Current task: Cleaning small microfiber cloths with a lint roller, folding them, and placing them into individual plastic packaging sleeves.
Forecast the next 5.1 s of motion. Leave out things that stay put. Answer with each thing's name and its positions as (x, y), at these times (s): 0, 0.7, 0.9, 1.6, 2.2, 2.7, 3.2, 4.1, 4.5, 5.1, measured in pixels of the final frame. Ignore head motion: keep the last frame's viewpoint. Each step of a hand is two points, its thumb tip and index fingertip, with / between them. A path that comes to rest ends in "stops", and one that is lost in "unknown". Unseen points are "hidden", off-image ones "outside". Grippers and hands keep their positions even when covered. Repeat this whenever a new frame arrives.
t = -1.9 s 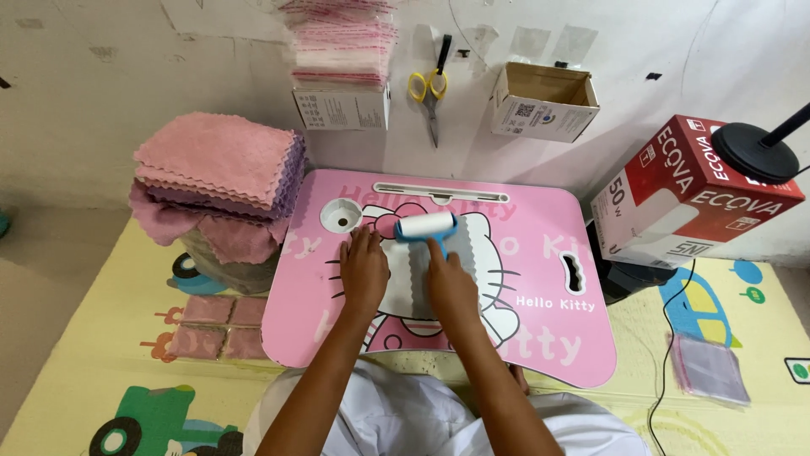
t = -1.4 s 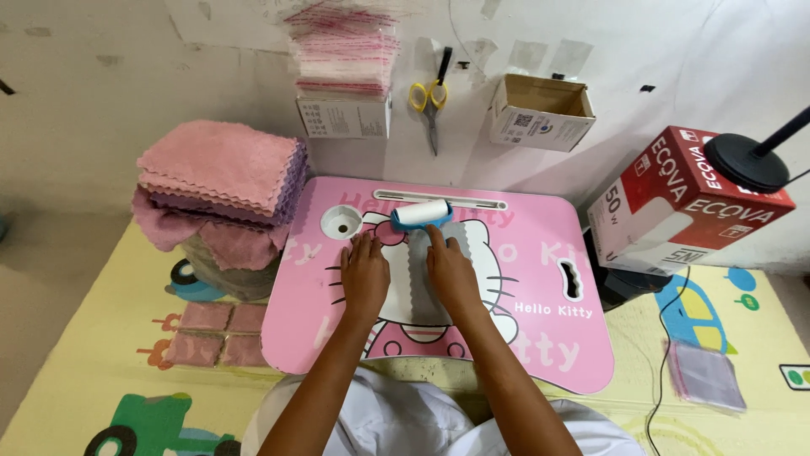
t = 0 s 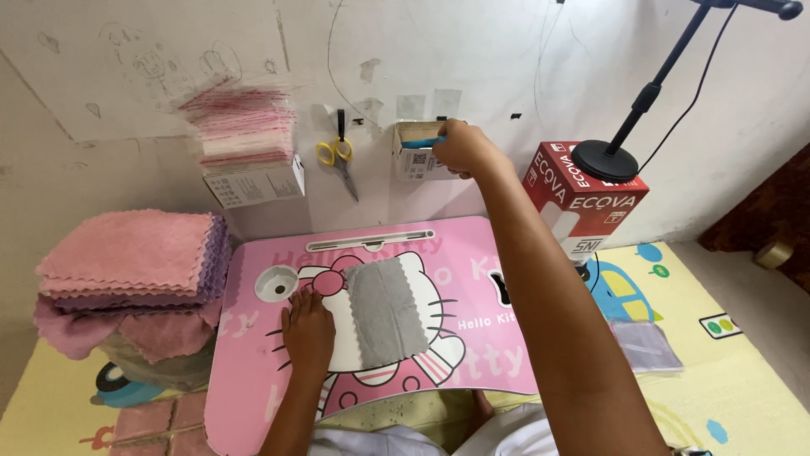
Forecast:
pink and grey microfiber cloth: (386, 312) (386, 312) (386, 312) (386, 312) (383, 313) (388, 315) (386, 334) (386, 323) stops
left hand: (321, 306)/(316, 292) (321, 309)/(317, 293) (321, 311)/(316, 295) (330, 310)/(337, 295) (370, 376)/(370, 355) (371, 366)/(370, 359) (367, 372)/(367, 364) (348, 303)/(350, 303) stops
right hand: (444, 149)/(445, 138) (493, 166)/(498, 159) (447, 274)/(449, 262) (420, 353)/(415, 352) (423, 348)/(421, 350) (429, 347)/(427, 351) (423, 387)/(422, 364) (410, 300)/(410, 296) (410, 296)/(409, 294) (408, 291)/(404, 288)

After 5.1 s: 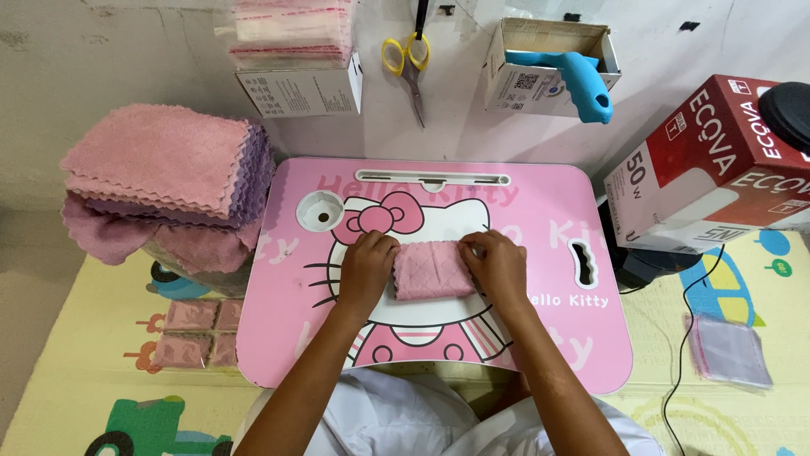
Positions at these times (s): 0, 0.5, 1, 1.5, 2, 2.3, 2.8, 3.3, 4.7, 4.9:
blue lint roller: (568, 67) (568, 67) (568, 67) (568, 67) (568, 67) (568, 67) (568, 67) (549, 67) (471, 301) (466, 286)
left hand: (395, 247)/(396, 246) (396, 247)/(396, 244) (391, 251)/(388, 249) (402, 280)/(400, 280) (424, 297)/(426, 292) (405, 286)/(410, 274) (396, 279)/(391, 250) stops
right hand: (466, 249)/(462, 244) (467, 248)/(462, 242) (462, 244)/(463, 241) (451, 224)/(441, 222) (426, 229)/(416, 227) (439, 210)/(430, 206) (496, 106)/(500, 88) (547, 89)/(550, 75) (482, 354)/(483, 323) (476, 332)/(478, 302)

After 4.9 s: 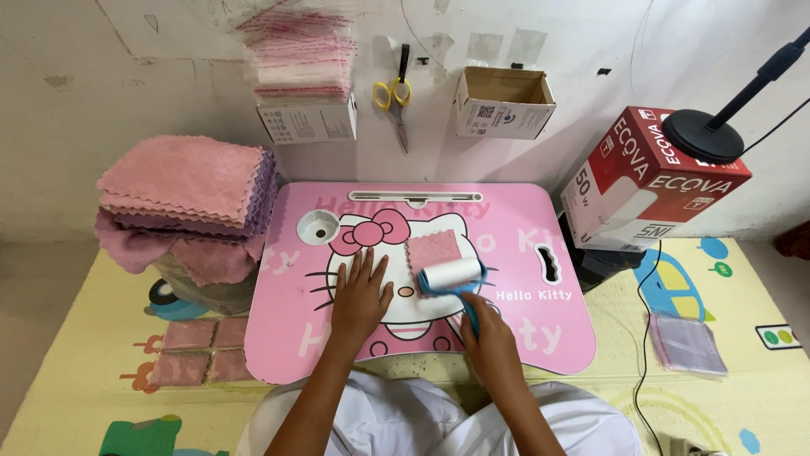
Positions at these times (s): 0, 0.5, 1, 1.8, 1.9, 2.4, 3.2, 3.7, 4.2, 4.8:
blue lint roller: (453, 281) (438, 240) (455, 289) (452, 284) (455, 291) (433, 238) (522, 82) (506, 82) (502, 97) (508, 106)
right hand: (465, 321)/(464, 295) (446, 271)/(444, 252) (468, 326)/(465, 303) (461, 327)/(462, 299) (466, 336)/(465, 308) (440, 265)/(437, 248) (532, 122)/(539, 92) (529, 97)/(531, 77) (515, 106)/(509, 101) (529, 181)/(530, 168)

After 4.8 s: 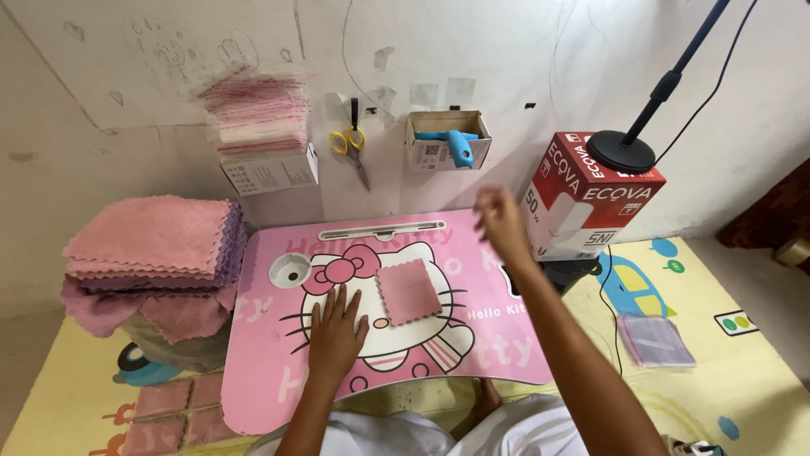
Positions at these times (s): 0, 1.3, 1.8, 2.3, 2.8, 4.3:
left hand: (365, 318)/(355, 292) (395, 322)/(393, 300) (393, 319)/(396, 311) (385, 292)/(388, 289) (384, 289)/(385, 286) (380, 308)/(383, 296)
right hand: (479, 202)/(479, 191) (442, 312)/(438, 307) (437, 324)/(430, 312) (429, 291)/(429, 287) (429, 286)/(430, 284) (396, 240)/(389, 235)

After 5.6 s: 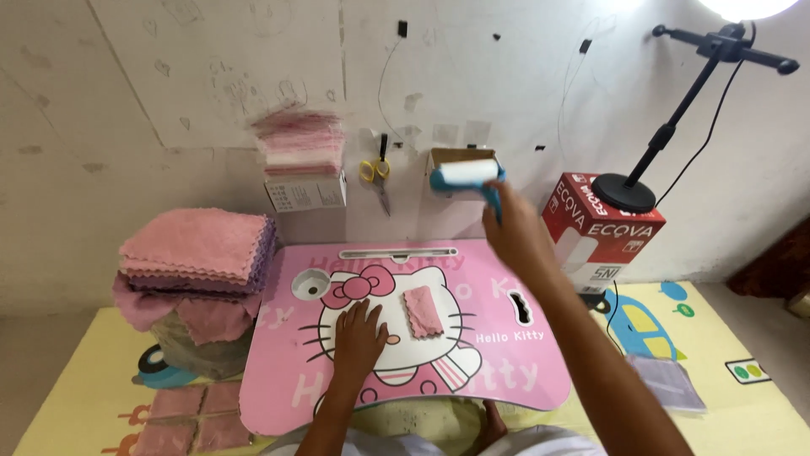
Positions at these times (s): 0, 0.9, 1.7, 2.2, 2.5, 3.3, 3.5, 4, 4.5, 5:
blue lint roller: (471, 180) (440, 339) (431, 322) (420, 300) (419, 298) (419, 300) (420, 301) (437, 335) (472, 198) (467, 159)
right hand: (486, 207)/(486, 184) (453, 377)/(448, 350) (443, 355)/(436, 333) (428, 327)/(425, 308) (429, 326)/(424, 306) (428, 331)/(425, 310) (427, 336)/(426, 312) (451, 374)/(447, 345) (485, 240)/(488, 210) (483, 173)/(485, 159)

